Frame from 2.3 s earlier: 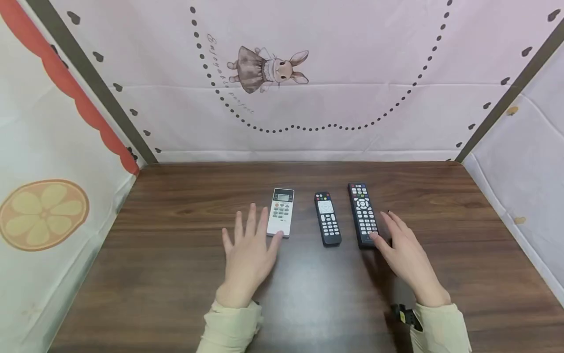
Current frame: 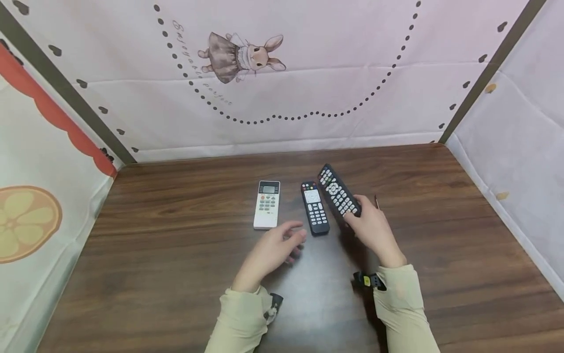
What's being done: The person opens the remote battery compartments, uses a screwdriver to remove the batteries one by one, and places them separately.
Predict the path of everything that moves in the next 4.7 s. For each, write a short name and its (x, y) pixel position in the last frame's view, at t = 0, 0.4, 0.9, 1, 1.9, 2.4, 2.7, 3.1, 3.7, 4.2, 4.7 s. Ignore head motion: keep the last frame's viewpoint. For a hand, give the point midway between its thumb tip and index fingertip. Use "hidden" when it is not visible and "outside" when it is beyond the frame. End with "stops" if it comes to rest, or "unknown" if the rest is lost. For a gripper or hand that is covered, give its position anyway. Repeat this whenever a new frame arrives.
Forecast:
long black remote: (340, 194) (304, 212) (287, 227) (286, 227) (293, 238) stops
black battery cover: hidden hidden hidden hidden (295, 257) (295, 258) (296, 259) (296, 260) (299, 255) (323, 241) (361, 229)
right hand: (338, 205) (309, 224) (286, 242) (284, 241) (286, 244) (286, 244) (287, 245) (287, 247) (287, 246) (304, 233) (344, 218)

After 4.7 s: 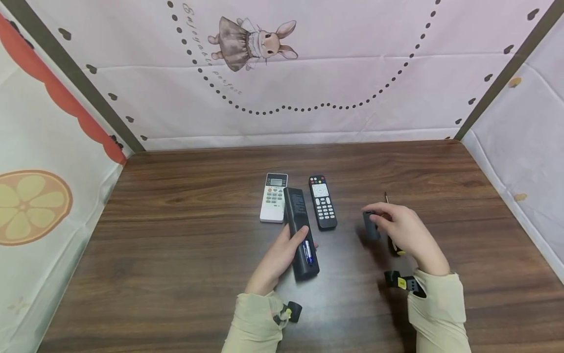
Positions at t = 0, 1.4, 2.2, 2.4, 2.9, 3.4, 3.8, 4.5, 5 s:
black and yellow screwdriver: (393, 226) (393, 226) (398, 228) (398, 228) (402, 224) (402, 217) (393, 212) (359, 230) (349, 237)
right hand: (354, 213) (357, 213) (374, 218) (377, 224) (384, 227) (387, 216) (378, 211) (343, 226) (332, 235)

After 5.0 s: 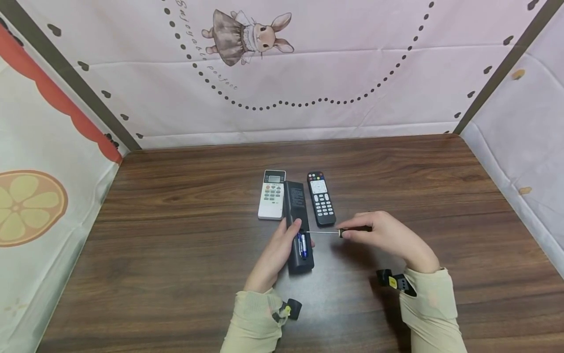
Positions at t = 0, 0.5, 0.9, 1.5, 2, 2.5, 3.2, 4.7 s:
left hand: (288, 216) (290, 218) (287, 219) (289, 219) (291, 220) (297, 224) (297, 224) (288, 214)

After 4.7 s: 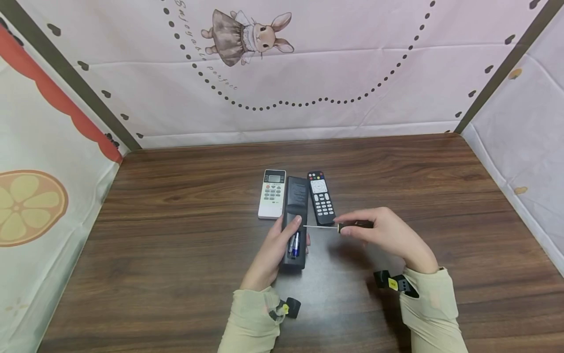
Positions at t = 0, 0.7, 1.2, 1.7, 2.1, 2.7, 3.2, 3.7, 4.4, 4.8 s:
long black remote: (296, 223) (285, 216) (280, 214) (269, 212) (263, 211) (262, 211) (261, 212) (264, 214) (311, 214) (352, 204)
black and yellow screwdriver: (342, 227) (339, 237) (333, 240) (320, 243) (319, 241) (319, 239) (320, 239) (327, 235) (359, 202) (364, 199)
blue battery: (292, 245) (286, 237) (285, 234) (278, 230) (273, 227) (272, 226) (270, 226) (273, 227) (320, 234) hidden
blue battery: (297, 245) (290, 236) (290, 234) (283, 228) (277, 226) (276, 225) (275, 225) (278, 226) (322, 232) hidden
left hand: (288, 214) (278, 209) (280, 211) (269, 211) (263, 210) (261, 209) (261, 210) (262, 210) (306, 214) (338, 214)
right hand: (328, 225) (324, 237) (317, 241) (304, 241) (302, 241) (303, 239) (304, 238) (310, 235) (343, 203) (348, 200)

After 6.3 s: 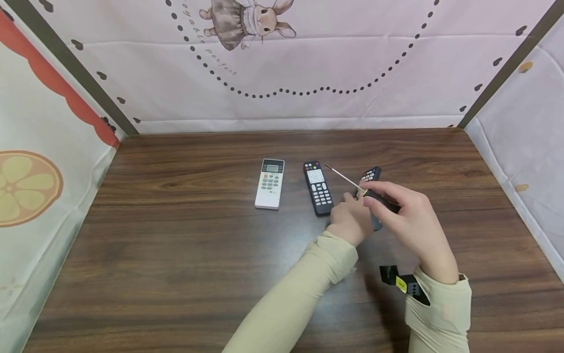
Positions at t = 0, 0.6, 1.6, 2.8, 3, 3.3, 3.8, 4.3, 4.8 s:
long black remote: (361, 193) (361, 194) (342, 233) (350, 238) (349, 239) (351, 240) stops
black and yellow screwdriver: (367, 191) (369, 193) (383, 191) (394, 208) (394, 210) (390, 219) (383, 222) stops
left hand: (353, 203) (349, 202) (329, 220) (334, 231) (334, 231) (336, 233) stops
right hand: (351, 194) (353, 194) (365, 191) (377, 199) (376, 202) (373, 212) (368, 215) (363, 216) (367, 215)

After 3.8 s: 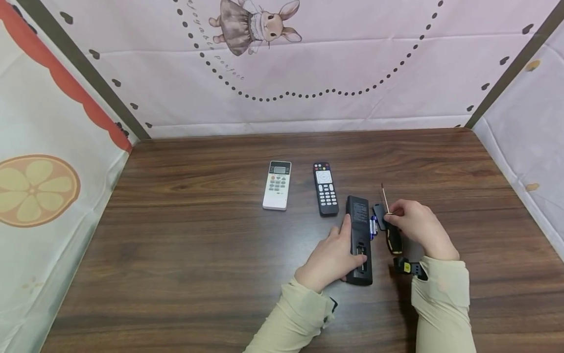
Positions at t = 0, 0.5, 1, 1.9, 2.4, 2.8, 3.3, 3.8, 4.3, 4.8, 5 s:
left hand: (345, 233) (346, 233) (346, 233) (343, 224) (318, 204) (308, 198) unknown
right hand: (375, 215) (369, 216) (374, 215) (369, 197) (340, 194) (324, 189) (318, 194) (312, 199) (312, 199) (312, 195) (315, 190)

